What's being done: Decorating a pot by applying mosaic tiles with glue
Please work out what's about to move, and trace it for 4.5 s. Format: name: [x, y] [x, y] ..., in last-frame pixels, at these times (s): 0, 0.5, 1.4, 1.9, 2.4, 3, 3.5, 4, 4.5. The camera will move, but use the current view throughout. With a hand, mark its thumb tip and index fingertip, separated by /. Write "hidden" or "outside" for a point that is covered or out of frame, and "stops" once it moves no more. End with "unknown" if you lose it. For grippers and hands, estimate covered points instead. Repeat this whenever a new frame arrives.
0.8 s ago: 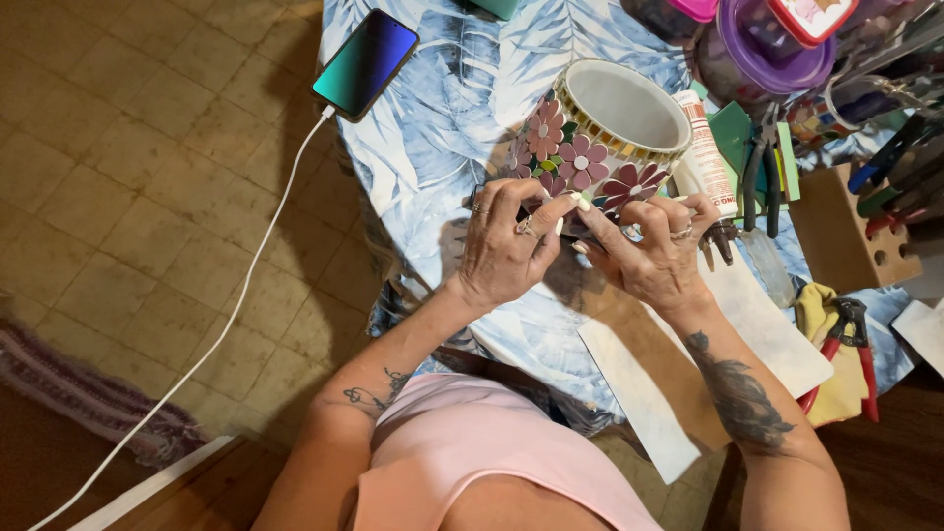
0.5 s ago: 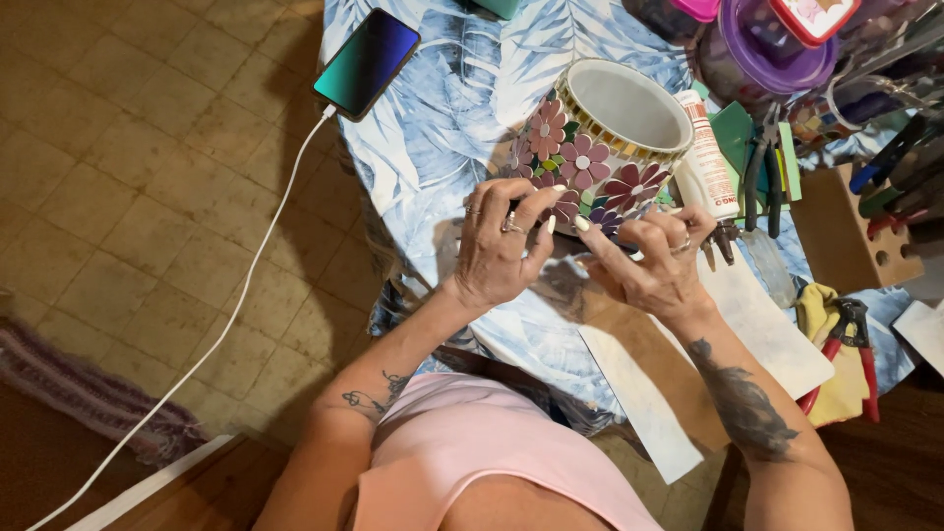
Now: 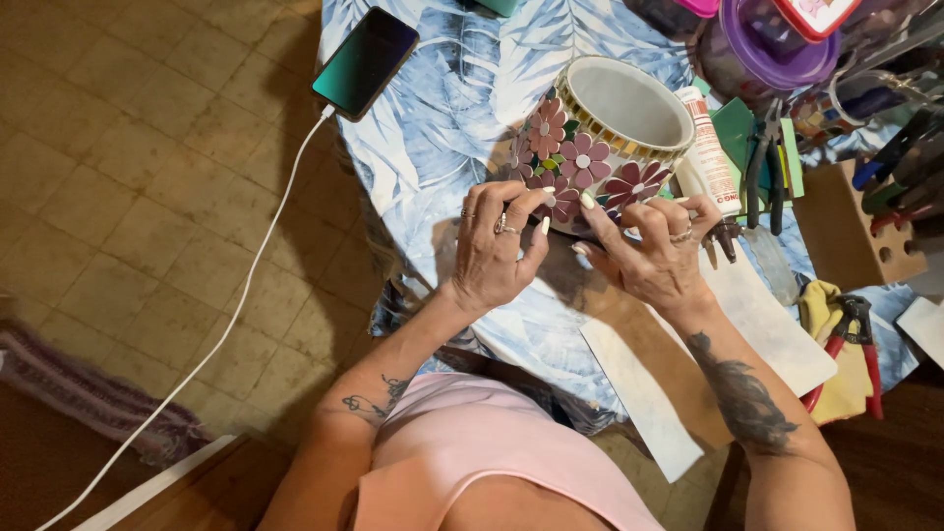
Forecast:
flower mosaic pot: [605, 142] [608, 141] [638, 139] [626, 138] [625, 138] [624, 137] [624, 134] [623, 134] [637, 132]
left hand: [541, 222]/[549, 193] [543, 221]/[552, 197] [586, 194]/[618, 116] [585, 201]/[620, 117] [585, 200]/[619, 115] [584, 198]/[618, 116] [576, 199]/[620, 114] [576, 198]/[620, 115] [592, 203]/[623, 116]
right hand: [587, 243]/[590, 210] [592, 232]/[592, 207] [616, 234]/[632, 237] [597, 211]/[648, 220] [593, 211]/[646, 217] [595, 201]/[650, 213] [596, 195]/[655, 209] [596, 195]/[658, 207] [639, 245]/[678, 257]

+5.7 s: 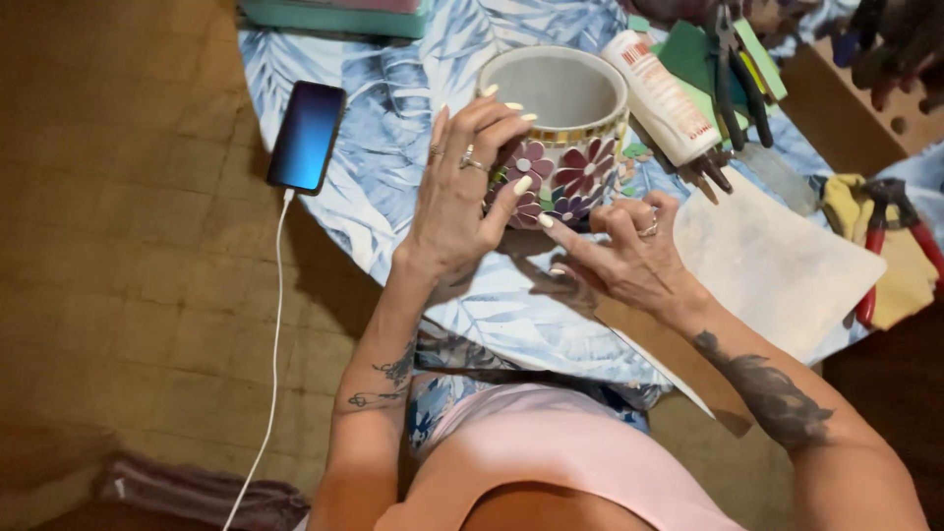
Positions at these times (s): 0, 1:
right hand: [557, 262]/[553, 223] [556, 246]/[544, 205]

